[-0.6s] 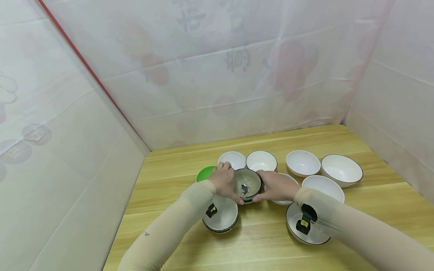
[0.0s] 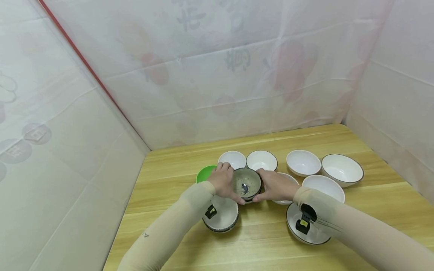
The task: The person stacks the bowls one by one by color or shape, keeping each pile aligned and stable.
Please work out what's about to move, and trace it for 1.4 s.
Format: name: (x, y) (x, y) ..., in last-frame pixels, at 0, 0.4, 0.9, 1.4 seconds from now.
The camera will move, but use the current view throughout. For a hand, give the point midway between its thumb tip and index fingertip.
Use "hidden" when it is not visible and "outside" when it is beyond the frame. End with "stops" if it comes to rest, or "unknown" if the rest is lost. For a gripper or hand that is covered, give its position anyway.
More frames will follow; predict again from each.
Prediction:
left hand: (242, 189) (242, 190) (243, 184) (239, 174)
right hand: (257, 190) (257, 191) (258, 191) (280, 182)

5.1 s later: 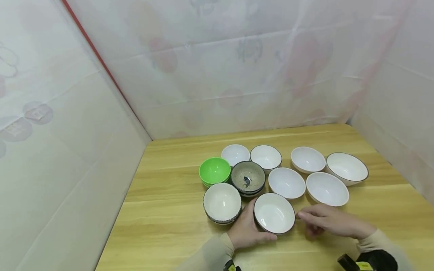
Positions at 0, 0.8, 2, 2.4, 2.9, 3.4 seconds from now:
white bowl with dark rim: (347, 168) (347, 168) (346, 168) (346, 168) (346, 167) (342, 158)
right hand: (308, 222) (351, 158) (344, 163) (344, 161) (344, 160) (342, 149)

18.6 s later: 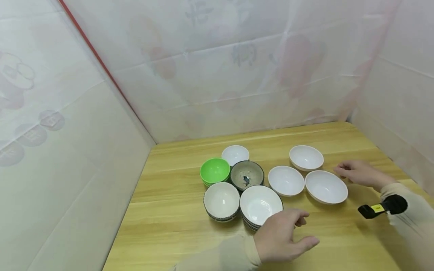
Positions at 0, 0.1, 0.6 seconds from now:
left hand: (318, 229) (321, 229) (297, 195)

